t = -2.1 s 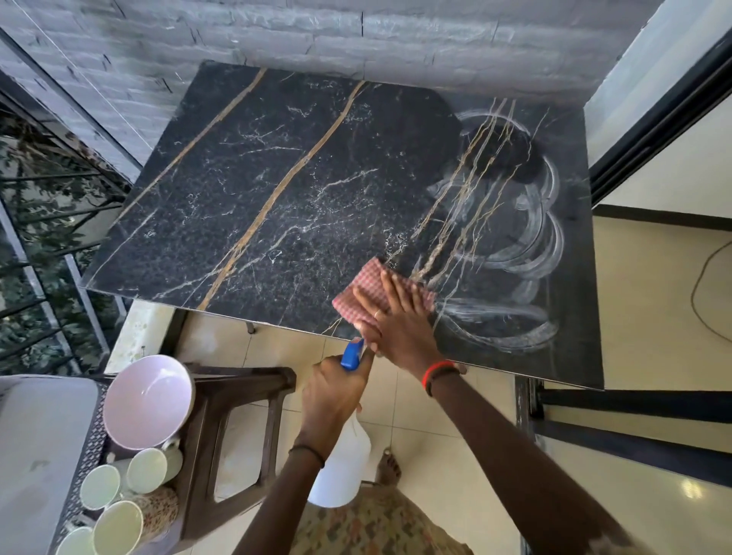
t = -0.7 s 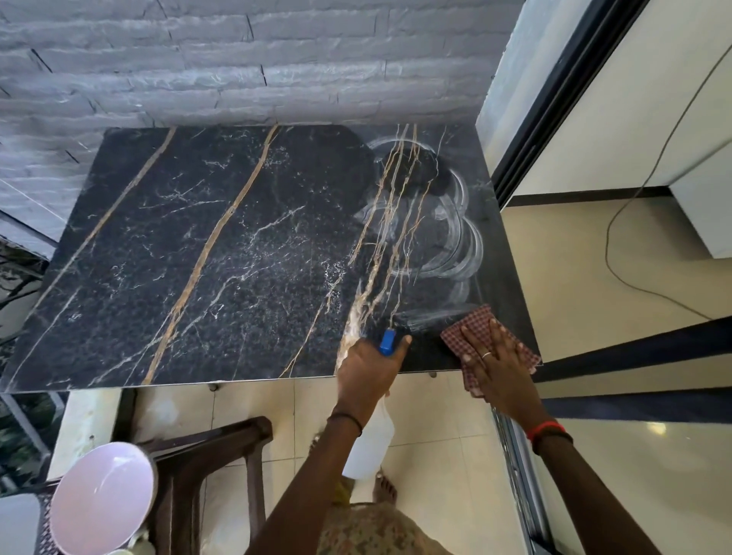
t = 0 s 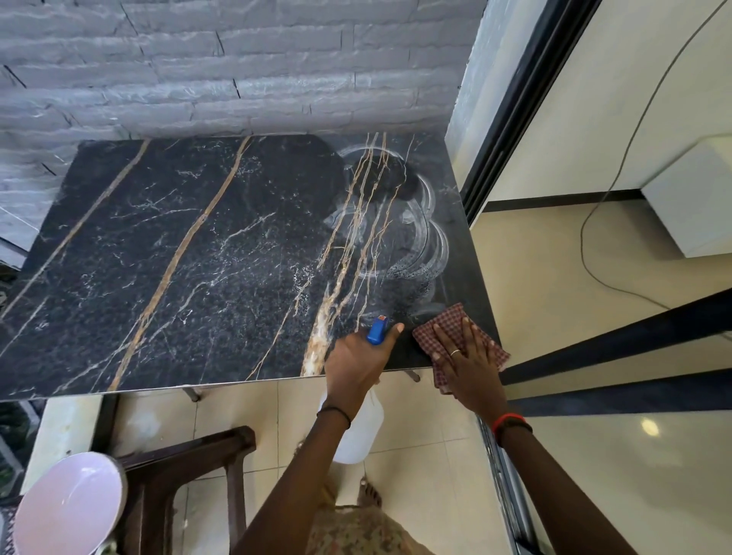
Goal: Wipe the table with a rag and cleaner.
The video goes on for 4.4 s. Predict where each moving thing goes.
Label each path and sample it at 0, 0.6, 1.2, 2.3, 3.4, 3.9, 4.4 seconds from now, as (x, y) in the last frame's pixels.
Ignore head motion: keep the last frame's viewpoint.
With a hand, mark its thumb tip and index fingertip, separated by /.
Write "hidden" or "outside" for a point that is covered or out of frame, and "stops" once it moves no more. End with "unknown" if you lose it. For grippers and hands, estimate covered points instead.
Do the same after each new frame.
red checkered rag: (456, 343) (406, 286) (448, 308) (444, 305) (390, 275) (446, 240) (405, 255)
white spray bottle with blue nozzle: (361, 404) (336, 389) (329, 340) (345, 306) (335, 309) (340, 313) (351, 294)
left hand: (400, 324)/(374, 355) (361, 303)/(343, 333) (349, 266)/(338, 288) (377, 237)/(355, 273) (355, 231)/(344, 269) (359, 235)/(349, 269) (372, 238)/(355, 247)
right hand: (439, 364)/(437, 330) (384, 301)/(386, 274) (433, 319)/(435, 295) (431, 316)/(431, 293) (379, 294)/(373, 271) (428, 252)/(429, 232) (393, 272)/(386, 248)

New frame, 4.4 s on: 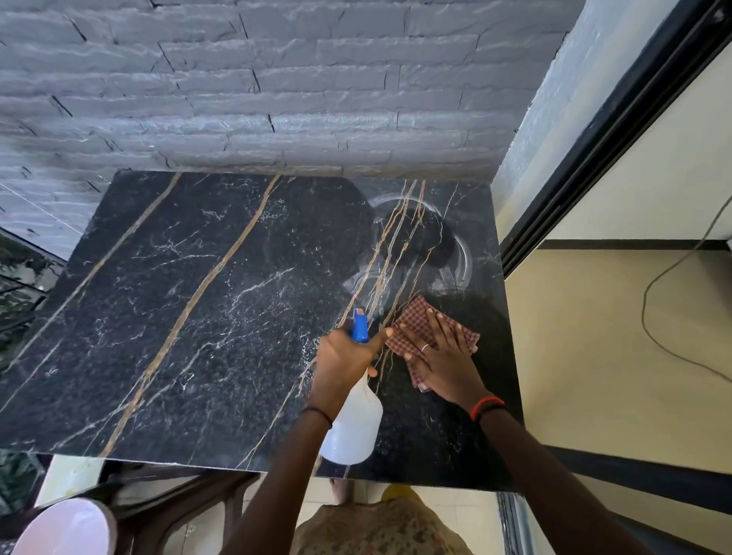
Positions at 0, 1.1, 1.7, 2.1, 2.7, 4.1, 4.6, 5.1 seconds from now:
red checkered rag: (428, 335) (394, 285) (423, 322) (368, 290) (478, 342) (479, 287) (465, 312) (458, 250)
white spray bottle with blue nozzle: (356, 398) (338, 380) (328, 368) (326, 367) (410, 344) (414, 338) (392, 315) (388, 306)
left hand: (387, 330)/(367, 339) (356, 300)/(346, 335) (343, 288)/(336, 315) (345, 288)/(335, 316) (457, 277)/(431, 301) (443, 267)/(425, 292) (419, 241)/(402, 269) (407, 234)/(393, 257)
right hand: (412, 354)/(407, 323) (375, 302)/(373, 277) (409, 335)/(403, 306) (356, 314)/(348, 289) (457, 358)/(461, 330) (456, 297)/(457, 273) (454, 329)/(448, 305) (442, 264)/(442, 241)

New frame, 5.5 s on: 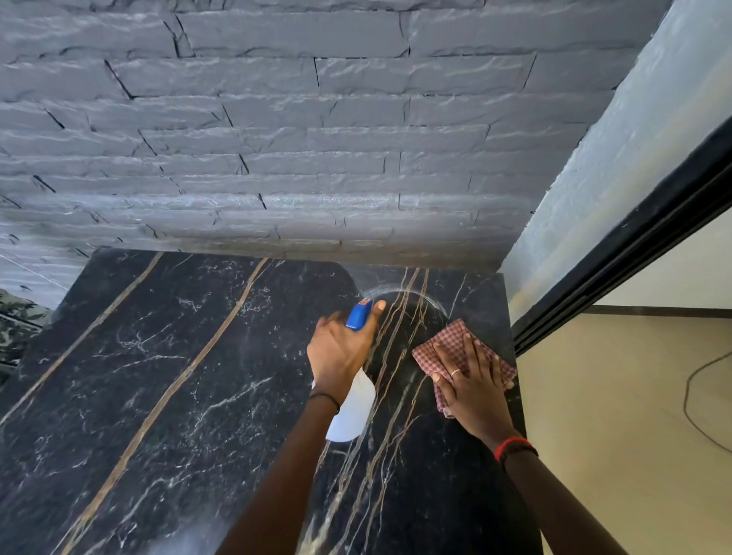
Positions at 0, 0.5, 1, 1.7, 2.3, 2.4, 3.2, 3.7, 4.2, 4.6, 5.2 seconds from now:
red checkered rag: (461, 362) (460, 358) (443, 329) (413, 338) (365, 337) (385, 340) (422, 337) (360, 275) (378, 300) (355, 312) (455, 334)
white spray bottle with blue nozzle: (352, 382) (349, 382) (332, 373) (308, 358) (305, 350) (312, 346) (317, 335) (296, 335) (291, 334) (296, 347) (347, 392)
left hand: (378, 304)/(357, 327) (374, 301)/(362, 320) (348, 293)/(344, 312) (326, 280)/(323, 305) (325, 271)/(316, 294) (335, 271)/(323, 289) (335, 261)/(322, 280) (311, 258)/(303, 280) (305, 259)/(302, 280) (313, 268)/(306, 292) (374, 310)/(361, 328)
right hand: (443, 376)/(444, 344) (441, 373)/(444, 341) (420, 341)/(423, 312) (399, 354)/(400, 324) (347, 356)/(348, 332) (375, 355)/(377, 330) (402, 350)/(405, 322) (341, 284)/(342, 263) (363, 310)/(364, 285) (343, 337)/(341, 309) (432, 354)/(434, 323)

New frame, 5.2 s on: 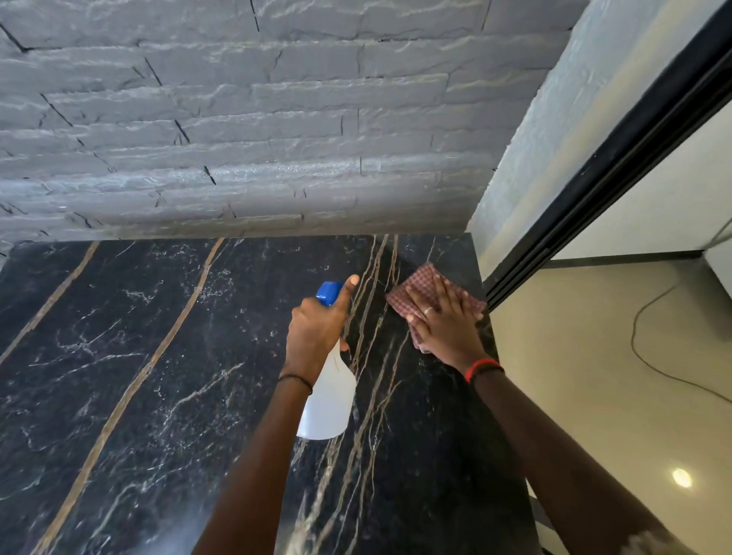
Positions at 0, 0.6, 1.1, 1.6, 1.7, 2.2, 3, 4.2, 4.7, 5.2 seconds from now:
red checkered rag: (432, 301) (471, 392) (471, 389) (471, 386) (469, 376) (435, 260) (399, 249) (476, 379) (479, 352) (449, 245)
white spray bottle with blue nozzle: (329, 372) (390, 373) (403, 338) (389, 329) (387, 327) (349, 316) (318, 306) (427, 324) (415, 319) (365, 315)
left hand: (350, 283)/(337, 304) (418, 284)/(393, 306) (432, 256)/(406, 277) (414, 248)/(392, 267) (411, 246)/(392, 264) (369, 233)/(363, 258) (336, 224)/(334, 254) (460, 242)/(436, 264) (445, 236)/(431, 257) (389, 230)/(383, 259)
right hand: (411, 323)/(411, 292) (454, 404)/(449, 378) (456, 398)/(447, 374) (451, 397)/(448, 369) (447, 389)/(448, 357) (411, 269)/(415, 246) (379, 262)/(379, 239) (455, 395)/(453, 367) (457, 363)/(460, 336) (425, 256)/(429, 234)

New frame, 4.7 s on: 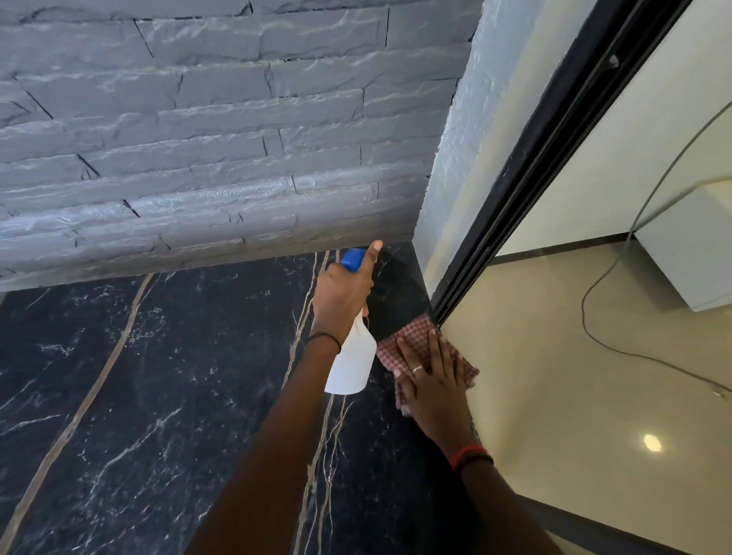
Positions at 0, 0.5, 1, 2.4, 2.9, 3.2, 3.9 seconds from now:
red checkered rag: (424, 357) (388, 254) (395, 341) (321, 466) outside (349, 507) outside
white spray bottle with blue nozzle: (352, 334) (300, 337) (276, 335) outside outside outside outside
left hand: (370, 247)/(364, 269) (314, 247)/(315, 277) (284, 245)/(290, 271) (195, 503)/(221, 520) (136, 527)/(173, 535) (87, 543)/outside outside
right hand: (404, 371)/(405, 343) (365, 267)/(368, 244) (382, 359)/(383, 329) (303, 507)/(298, 460) outside/(426, 529) (326, 543)/(327, 487) outside/(286, 523)

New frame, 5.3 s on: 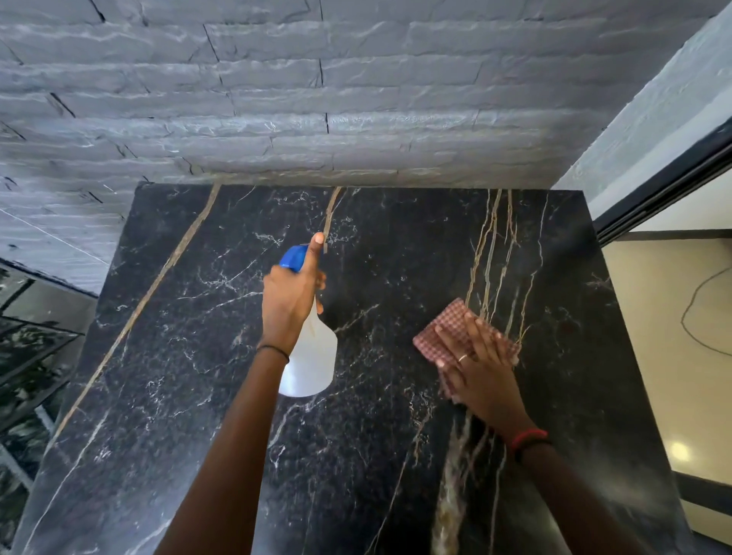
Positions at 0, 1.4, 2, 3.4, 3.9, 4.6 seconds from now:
red checkered rag: (462, 342) (348, 252) (399, 288) (332, 503) (247, 448) (284, 278)
white spray bottle with blue nozzle: (307, 334) (251, 312) (221, 382) outside (105, 512) (142, 361)
left hand: (314, 239)/(318, 263) (241, 220)/(254, 243) (210, 280)/(228, 311) (80, 450)/(130, 473) (70, 397)/(129, 414) (125, 256)/(154, 289)
right hand: (447, 355)/(447, 323) (334, 279)/(331, 253) (373, 306)/(376, 275) (319, 524)/(315, 476) (225, 484)/(216, 441) (262, 306)/(262, 277)

